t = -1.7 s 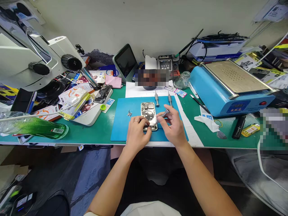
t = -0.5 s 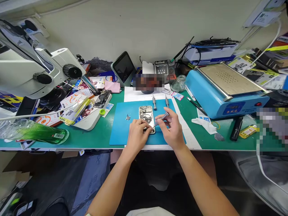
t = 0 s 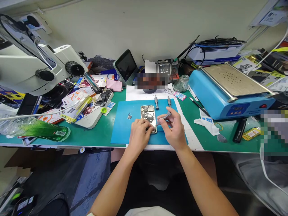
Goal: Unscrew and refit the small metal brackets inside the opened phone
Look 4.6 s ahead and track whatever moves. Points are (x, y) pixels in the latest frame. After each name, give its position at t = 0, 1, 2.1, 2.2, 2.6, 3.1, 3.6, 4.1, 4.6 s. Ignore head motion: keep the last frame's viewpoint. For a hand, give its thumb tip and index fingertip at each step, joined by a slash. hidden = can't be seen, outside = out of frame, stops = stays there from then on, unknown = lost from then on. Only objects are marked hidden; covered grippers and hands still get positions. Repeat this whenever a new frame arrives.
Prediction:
right hand: (160, 119)/(164, 107) (161, 116)/(167, 108) stops

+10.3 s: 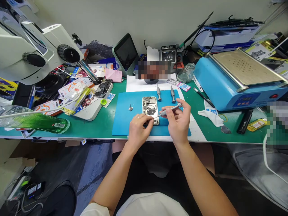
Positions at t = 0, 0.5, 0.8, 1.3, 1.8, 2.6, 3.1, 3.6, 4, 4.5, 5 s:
silver precision screwdriver: (169, 110) (169, 110) (169, 110) (169, 110) (169, 110) (163, 112) (159, 112) (158, 112) (156, 113) (148, 113) (148, 113)
left hand: (152, 119)/(154, 120) (152, 119)/(154, 121) (152, 119)/(154, 121) (153, 119)/(155, 120) (149, 119)/(152, 119) (149, 128)/(153, 121) stops
right hand: (167, 108)/(175, 100) (166, 108)/(174, 99) (167, 108)/(174, 99) (167, 108)/(174, 98) (168, 108)/(174, 98) (161, 111)/(167, 100) (156, 114)/(161, 102) (155, 114)/(159, 102) (153, 115)/(155, 103) (148, 115)/(143, 104) (151, 114)/(146, 102)

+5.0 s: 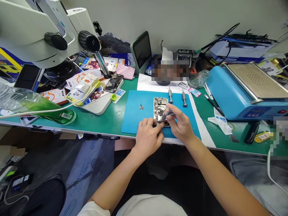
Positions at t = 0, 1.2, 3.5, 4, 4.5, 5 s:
silver precision screwdriver: (166, 114) (169, 115) (173, 112) (174, 110) (177, 110) (169, 116)
small metal bracket: (141, 107) (141, 107) (141, 107) (141, 107) (147, 110) (160, 115)
left hand: (159, 129)/(164, 122) (159, 128)/(164, 123) (192, 174)/(216, 171) (142, 109)/(139, 108) (146, 108)/(146, 113) (160, 113)/(159, 120)
right hand: (167, 116)/(165, 103) (170, 118)/(164, 105) (169, 114)/(176, 98) (170, 114)/(177, 97) (172, 113)/(179, 99) (164, 119)/(166, 113)

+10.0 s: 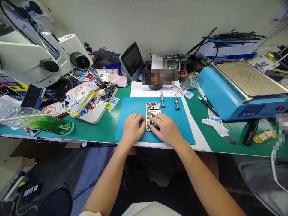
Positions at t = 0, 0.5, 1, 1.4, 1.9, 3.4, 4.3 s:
silver precision screwdriver: (155, 124) (155, 125) (156, 126) (156, 126) (156, 126) (164, 127) (172, 111)
right hand: (150, 123)/(149, 123) (150, 123)/(150, 123) (151, 123)/(150, 123) (151, 123)/(152, 125) (151, 123)/(152, 125) (162, 130)/(165, 136) (171, 119)/(167, 119)

